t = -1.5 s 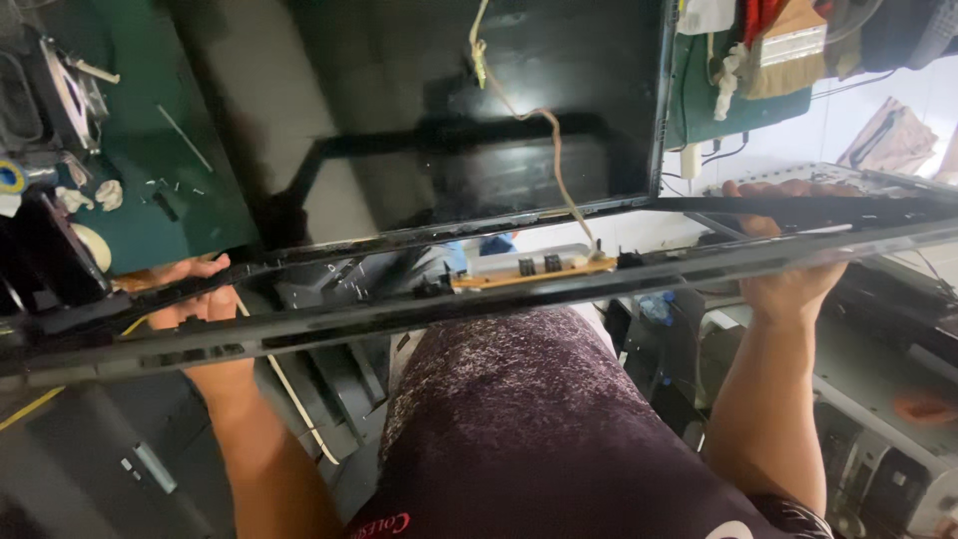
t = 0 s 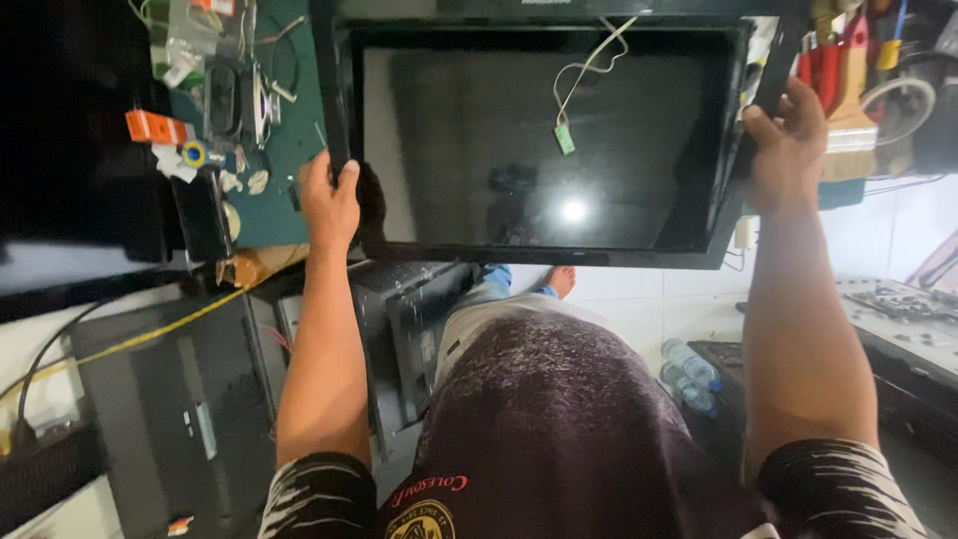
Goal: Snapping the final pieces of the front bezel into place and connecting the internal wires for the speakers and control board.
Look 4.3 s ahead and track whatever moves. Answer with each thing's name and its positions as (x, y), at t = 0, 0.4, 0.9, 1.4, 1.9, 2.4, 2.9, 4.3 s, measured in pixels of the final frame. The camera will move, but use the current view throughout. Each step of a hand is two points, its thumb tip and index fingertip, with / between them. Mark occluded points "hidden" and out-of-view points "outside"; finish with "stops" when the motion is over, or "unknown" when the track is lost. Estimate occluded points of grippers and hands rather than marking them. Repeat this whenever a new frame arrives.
black plastic TV front bezel: (551, 132) (553, 113) outside (551, 141) (557, 140) (555, 143) (527, 142) (534, 127)
left hand: (354, 164)/(335, 146) (310, 154)/(283, 142) outside (359, 164)/(339, 152) (359, 170)/(336, 154) (363, 170)/(341, 156) (363, 158)/(330, 149) (360, 145)/(330, 136)
right hand: (751, 119)/(773, 85) (811, 90)/(825, 76) outside (734, 110)/(768, 90) (738, 116)/(753, 95) (719, 117)/(755, 100) (701, 160)/(743, 140) (707, 135)/(746, 117)

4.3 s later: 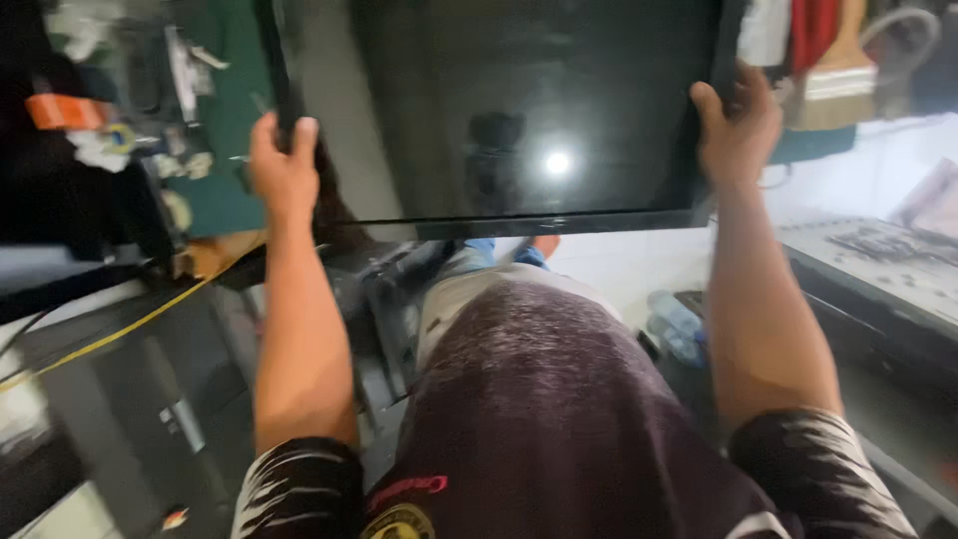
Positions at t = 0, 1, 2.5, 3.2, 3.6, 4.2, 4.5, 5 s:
black plastic TV front bezel: (501, 82) (535, 98) (488, 101) (505, 96) (496, 108) (494, 104) stops
left hand: (308, 115)/(273, 106) (324, 217)/(322, 216) (309, 225)/(304, 235) (467, 235)/(461, 234) (497, 227)/(491, 227) (497, 229)/(487, 225) (489, 229)/(480, 223) (400, 248)/(411, 256)
right hand: (694, 82)/(737, 58) (696, 217)/(701, 191) (734, 81)/(723, 91) (594, 259)/(593, 251) (568, 230)/(568, 230) (627, 220)/(628, 217) (633, 214)/(639, 218) (710, 216)/(708, 217)

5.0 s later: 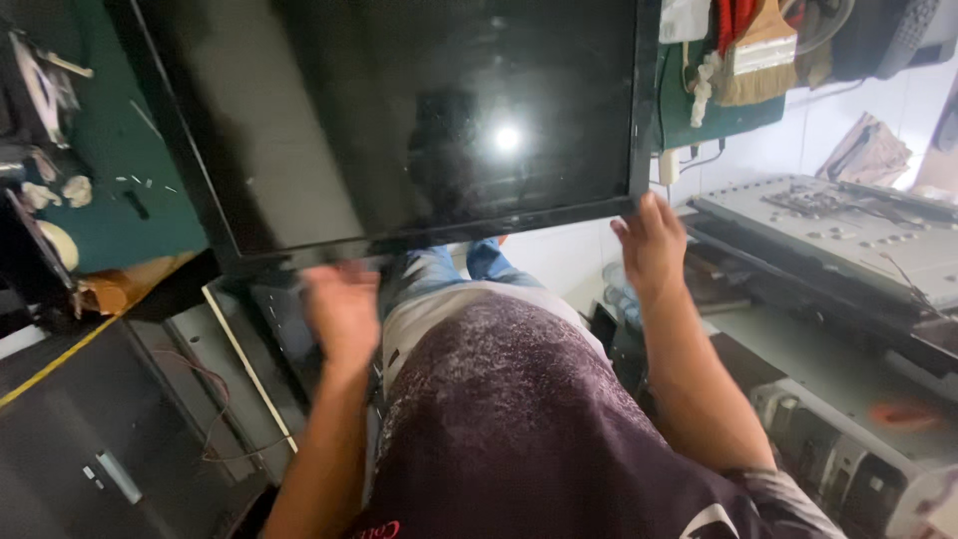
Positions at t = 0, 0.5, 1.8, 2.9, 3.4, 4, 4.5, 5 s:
black plastic TV front bezel: (412, 97) (408, 101) (457, 96) (385, 53) outside (266, 275) (345, 120) (293, 92)
LCD panel with black backing: (412, 97) (412, 97) (431, 104) (373, 114) (239, 186) (187, 405) (310, 158) (238, 143)
left hand: (330, 266)/(344, 273) (232, 258)/(217, 255) (203, 155)/(211, 159) outside unknown
right hand: (647, 201)/(646, 201) (631, 200)/(638, 198) (650, 78)/(648, 92) outside outside (678, 107)/outside (642, 59)/outside outside

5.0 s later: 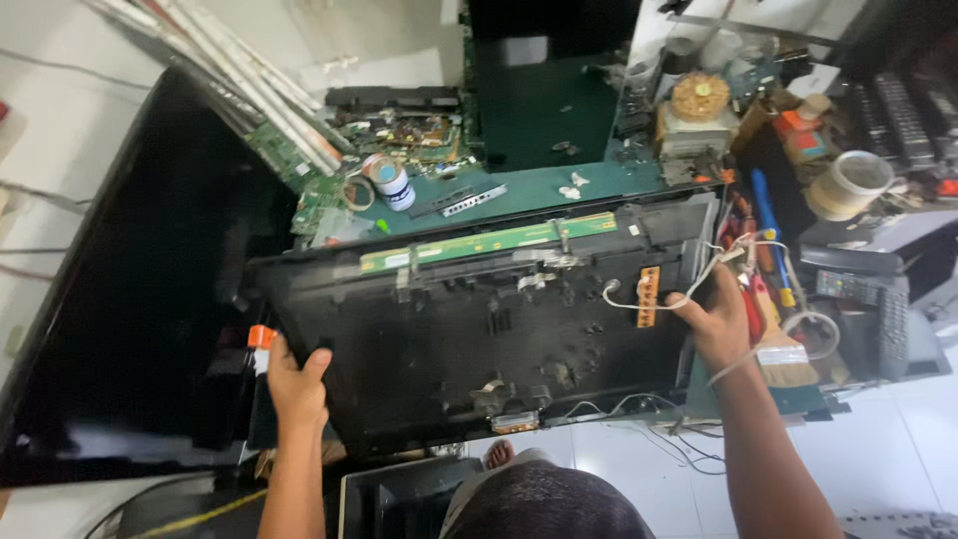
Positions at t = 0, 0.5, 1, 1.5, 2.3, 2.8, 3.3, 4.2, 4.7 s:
black plastic TV front bezel: (497, 326) (503, 310) (506, 315) (512, 331) (523, 344) (468, 348) (480, 283) (464, 324) (531, 320)
LCD panel with black backing: (497, 326) (503, 310) (506, 311) (510, 316) (521, 329) (468, 332) (483, 262) (458, 307) (537, 302)
left hand: (333, 353)/(304, 330) (331, 345)/(311, 330) (337, 336)/(324, 319) (348, 304)/(341, 320) (359, 367)/(335, 345) (295, 375)/(291, 376) (297, 290)/(308, 297) (302, 374)/(290, 342) (392, 308)/(356, 250)
right hand: (673, 303)/(696, 268) (673, 298)/(687, 264) (673, 290)/(687, 259) (667, 284)/(674, 293) (685, 330)/(699, 309) (596, 281)/(614, 293) (648, 224)/(655, 242) (627, 301)/(649, 257) (690, 328)/(687, 339)

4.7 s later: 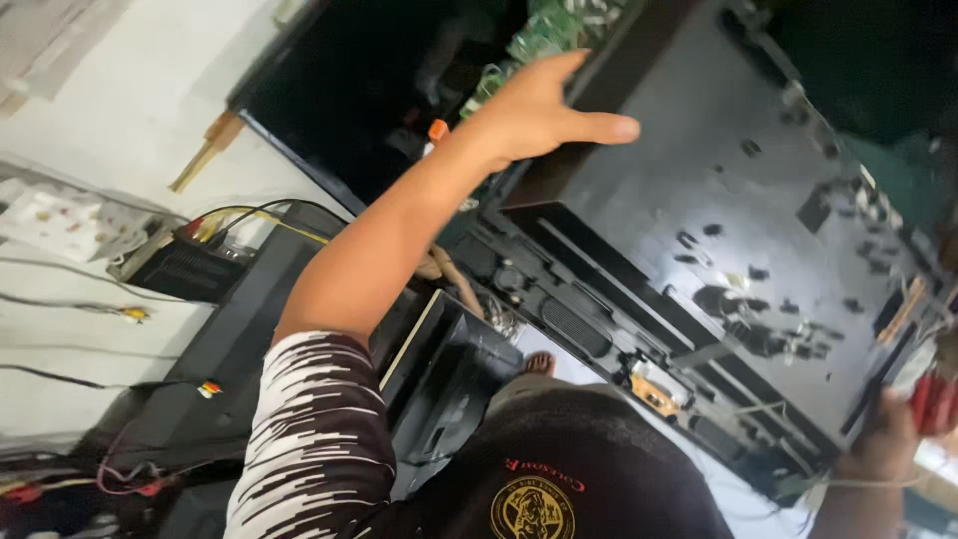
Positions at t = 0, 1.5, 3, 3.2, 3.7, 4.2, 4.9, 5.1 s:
black plastic TV front bezel: (718, 255) (745, 144) (760, 265) (767, 270) (728, 252) (680, 213) (700, 257) (696, 258)
LCD panel with black backing: (741, 240) (791, 128) (767, 258) (775, 262) (732, 249) (688, 205) (702, 257) (698, 258)
left hand: (631, 139)/(612, 63) outside (572, 195)/(553, 117) (555, 209)/(535, 128) (527, 196)/(508, 124) (498, 158)/(484, 82) (507, 173)/(519, 155) (517, 195)/(516, 171)
right hand: (877, 374)/(860, 383) (813, 323)/(769, 295) (875, 406)/(894, 379) (893, 416)/(939, 375) (888, 387)/(892, 383) (869, 369)/(943, 341) (888, 374)/(924, 345) (926, 370)/(922, 340)

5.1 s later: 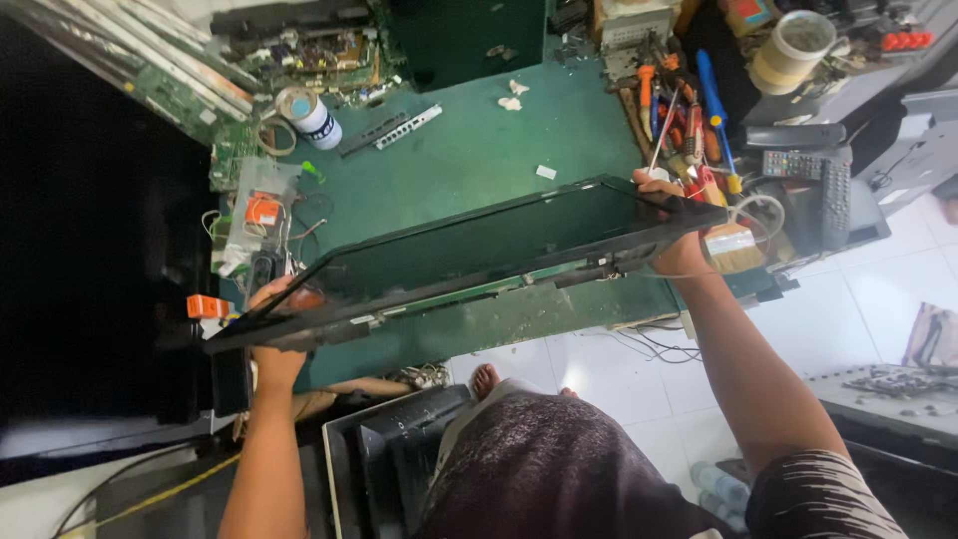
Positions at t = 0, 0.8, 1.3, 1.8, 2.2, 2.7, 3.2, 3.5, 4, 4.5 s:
black plastic TV front bezel: (472, 255) (466, 259) (481, 293) (480, 293) (480, 281) (486, 279) (479, 281) (492, 277) (485, 271) (481, 270)
LCD panel with black backing: (472, 255) (465, 258) (481, 296) (478, 296) (478, 286) (484, 276) stops
left hand: (301, 314)/(286, 295) (285, 305)/(287, 297) (309, 331)/(307, 317) (337, 368)/(324, 334) (333, 381)/(345, 331) (481, 402)/(476, 374) (488, 393)/(487, 371) (484, 383)/(481, 362) (488, 377)/(485, 356) (488, 365)/(486, 346)
right hand: (658, 218)/(646, 194) (638, 231)/(627, 211) (655, 281)/(669, 285) (643, 278)/(640, 242) (637, 271)/(638, 247) (716, 329)/(696, 326) (612, 380)/(597, 352) (650, 359)/(613, 321) (785, 326)/(731, 306) (634, 258)/(637, 232)

